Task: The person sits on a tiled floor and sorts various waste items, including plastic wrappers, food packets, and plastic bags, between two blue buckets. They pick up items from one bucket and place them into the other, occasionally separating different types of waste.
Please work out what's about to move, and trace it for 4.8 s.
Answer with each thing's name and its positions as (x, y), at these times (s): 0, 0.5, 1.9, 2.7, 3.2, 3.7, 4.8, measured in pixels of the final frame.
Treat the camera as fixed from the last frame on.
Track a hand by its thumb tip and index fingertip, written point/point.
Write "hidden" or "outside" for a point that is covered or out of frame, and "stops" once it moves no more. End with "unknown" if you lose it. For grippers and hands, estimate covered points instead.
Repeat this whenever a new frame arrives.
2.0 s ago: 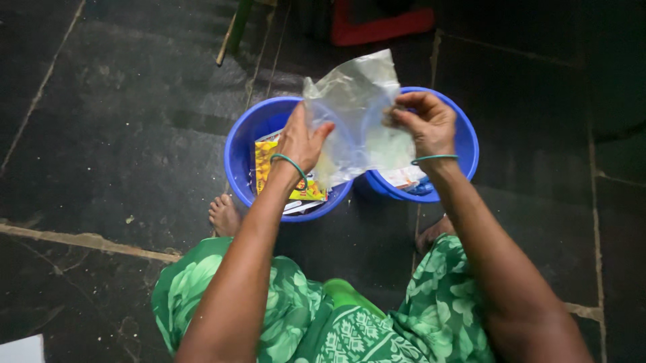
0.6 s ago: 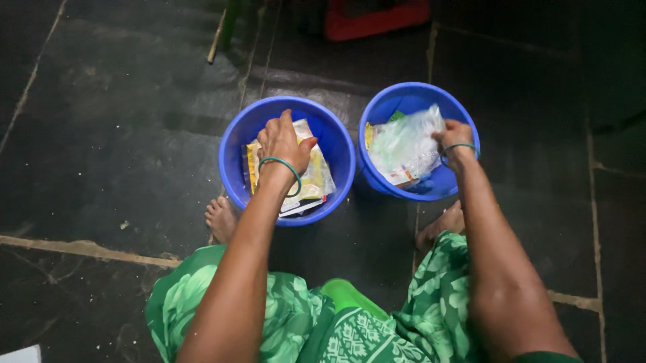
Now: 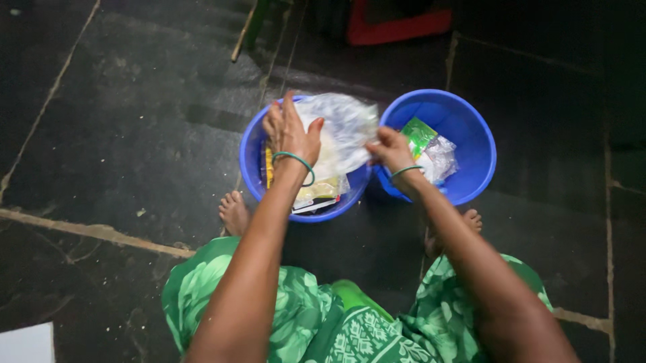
whitish plastic bag: (333, 133) (335, 157) stops
green packet: (417, 136) (405, 141) (322, 187) stops
purple Evita snack packet: hidden (417, 153) (417, 153) (415, 146) (423, 132) (378, 155) (337, 144)
yellow and pink sachet: (404, 121) (404, 121) (404, 121) (404, 126) (453, 93) (406, 106) (403, 85)
left hand: (322, 123)/(289, 92) (327, 133)/(299, 101) (325, 131)/(296, 101) (326, 133)/(299, 104) (311, 123)/(282, 95) (352, 146)/(333, 125) (311, 148)/(304, 128)
right hand: (366, 145)/(363, 136) (429, 131)/(430, 126) (364, 150)/(357, 138) (388, 163)/(390, 137) (451, 115)/(452, 103) (447, 139)/(413, 118) (419, 118)/(408, 92)

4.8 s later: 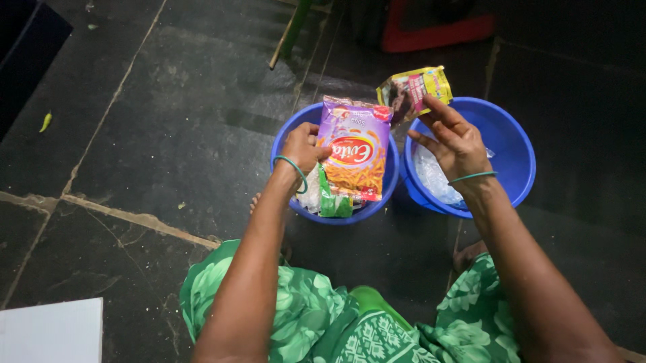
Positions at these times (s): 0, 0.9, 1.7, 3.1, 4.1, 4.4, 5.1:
purple Evita snack packet: (353, 149) (319, 169) (285, 165) (285, 165) hidden hidden hidden
yellow and pink sachet: (414, 93) (340, 164) (340, 164) (340, 164) hidden hidden hidden
crumpled clear plastic bag: (436, 176) (436, 176) (436, 167) (448, 152) (329, 155) (308, 168) (291, 170)
left hand: (331, 152)/(325, 133) (318, 150)/(305, 117) (341, 151)/(328, 123) (343, 150)/(331, 125) (292, 113)/(272, 88) (305, 115)/(286, 90) (336, 123)/(319, 97)
right hand: (435, 125)/(426, 98) (378, 195)/(364, 165) (466, 186)/(464, 167) (474, 150)/(473, 142) (378, 150)/(372, 134) (353, 190)/(340, 153) (321, 168)/(314, 149)

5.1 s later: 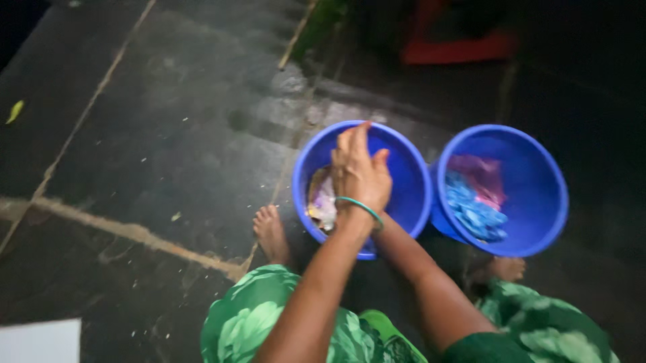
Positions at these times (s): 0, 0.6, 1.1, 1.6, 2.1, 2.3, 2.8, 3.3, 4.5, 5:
crumpled clear plastic bag: (325, 200) (417, 239) (417, 239) (417, 239) (417, 239) (417, 239) (417, 239) (417, 239) (417, 239) hidden
bright blue plastic bag: (472, 210) (472, 210) (472, 210) (438, 226) (514, 213) (517, 187) (404, 152) (370, 186) (367, 175) (312, 184)
pink plastic bag: (480, 176) (480, 176) (480, 176) (480, 176) (480, 176) (480, 176) (480, 176) (450, 210) (451, 191) (348, 182)
blue plastic bucket: (501, 191) (494, 188) (496, 214) (502, 229) stops
left hand: (382, 152)/(366, 121) (395, 162)/(388, 134) (408, 173)/(402, 147) (414, 172)/(407, 147) (430, 195)/(413, 147) (460, 215)/(426, 143) (370, 187)/(374, 136) (361, 193)/(362, 158) (404, 191)/(428, 167) (350, 187)/(346, 173)
right hand: (335, 182)/(328, 162) (462, 236)/(453, 214) (420, 238)/(419, 236) (429, 268)/(423, 256) (513, 221)/(495, 208) (518, 224)/(494, 196) (474, 196)/(475, 177) (469, 214)/(467, 204) (507, 278)/(491, 244) (493, 263)/(478, 235)

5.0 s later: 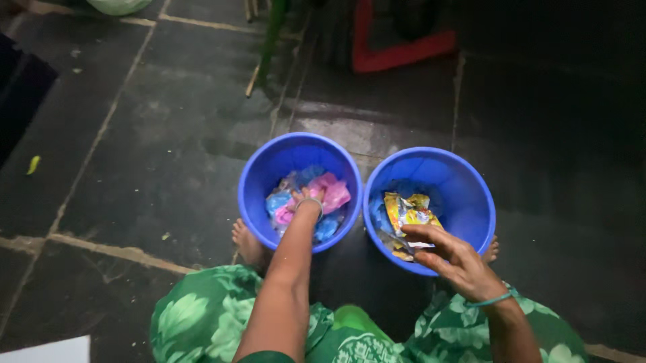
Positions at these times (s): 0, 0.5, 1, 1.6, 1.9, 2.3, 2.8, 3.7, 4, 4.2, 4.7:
bright blue plastic bag: (283, 202) (309, 222) (299, 239) (299, 239) (299, 239) (299, 239) (299, 239) hidden hidden hidden hidden
pink plastic bag: (321, 195) (315, 186) (305, 199) stops
yellow and silver foil wrapper: (411, 214) (411, 214) (411, 214) (399, 220) (405, 215) (418, 208) (402, 194) (304, 209) (304, 212) (305, 217) (297, 227)
red and white wrapper: hidden hidden hidden (407, 244) (407, 244) (407, 244) (407, 244) (407, 244) (407, 244) (409, 230) (369, 248)
left hand: (327, 199)/(323, 187) (306, 211)/(309, 175) (359, 228)/(361, 186) (366, 208)/(366, 183) (361, 207)/(362, 184) (364, 214)/(357, 171) (365, 193)/(352, 161) (330, 230)/(315, 217) (330, 223)/(314, 209) (327, 207)/(316, 192) (363, 220)/(361, 174)
right hand: (417, 255)/(406, 230) (490, 213)/(486, 192) (433, 209)/(429, 191) (416, 228)/(403, 211) (424, 235)/(418, 224) (441, 206)/(432, 195) (437, 202)/(426, 178) (426, 209)/(424, 199) (419, 262)/(409, 246) (420, 267)/(419, 258) (419, 211)/(409, 206)

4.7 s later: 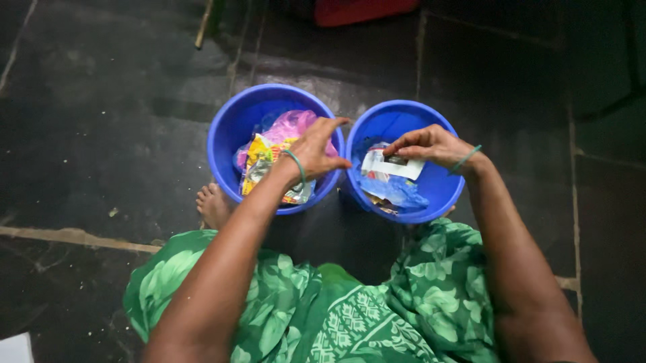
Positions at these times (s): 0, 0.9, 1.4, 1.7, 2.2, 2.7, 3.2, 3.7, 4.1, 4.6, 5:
red and white wrapper: (392, 164) (279, 148) (234, 152) stops
pale blue plastic bag: (392, 190) (383, 168) (403, 170) (392, 159) (285, 136) (301, 138) (249, 129) (263, 126) stops
left hand: (347, 167)/(344, 121) (289, 147)/(289, 141) (322, 141)/(316, 112) (370, 182)/(359, 99) (278, 133)/(258, 108) (276, 125)/(267, 101) (297, 131)/(284, 105) (316, 140)/(308, 112) (322, 137)/(312, 111) (309, 138)/(299, 114) (312, 137)/(301, 114)
right hand: (401, 155)/(389, 152) (406, 212)/(401, 208) (431, 168)/(420, 158) (446, 158)/(429, 129) (297, 171)/(273, 127) (278, 155)/(269, 134) (298, 156)/(287, 147) (381, 175)/(370, 165) (369, 202)/(362, 186) (363, 204)/(360, 170) (365, 189)/(363, 186)

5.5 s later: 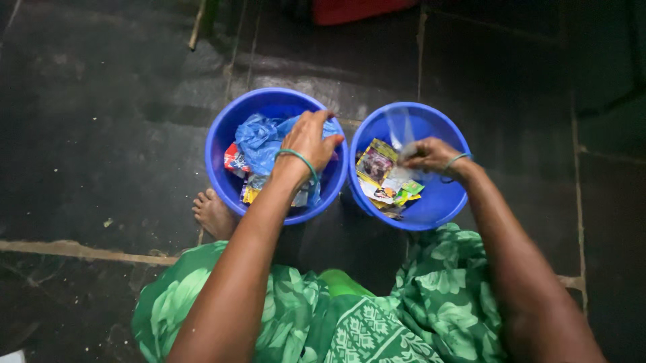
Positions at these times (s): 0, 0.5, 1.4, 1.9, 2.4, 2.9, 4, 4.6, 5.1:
pale blue plastic bag: (270, 143) (270, 143) (283, 140) (303, 135) stops
small clear plastic wrapper: (401, 131) (308, 152) (238, 148) stops
yellow and pink sachet: (376, 162) (376, 162) (381, 167) (402, 134) (286, 157) (299, 130) stops
orange and cream wrapper: (397, 162) (397, 162) (397, 162) (397, 162) (397, 162) (397, 162) (388, 159) (326, 121) (304, 135)
white and grey printed wrapper: (382, 191) (382, 191) (382, 191) (382, 191) (382, 191) (382, 191) (382, 191) (382, 191) (387, 159)
left hand: (338, 137)/(328, 113) (294, 123)/(283, 107) (334, 162)/(326, 142) (285, 137)/(275, 124) (260, 141)/(251, 125) (287, 152)/(277, 129) (334, 149)/(332, 114) (299, 156)/(292, 111) (297, 166)/(280, 131)
right hand: (409, 165)/(402, 163) (315, 175)/(313, 168) (389, 176)/(398, 159) (429, 133)/(434, 132) (292, 177)/(279, 168) (405, 150)/(406, 144) (401, 167)/(402, 154) (369, 174)/(373, 152) (376, 181)/(372, 173)

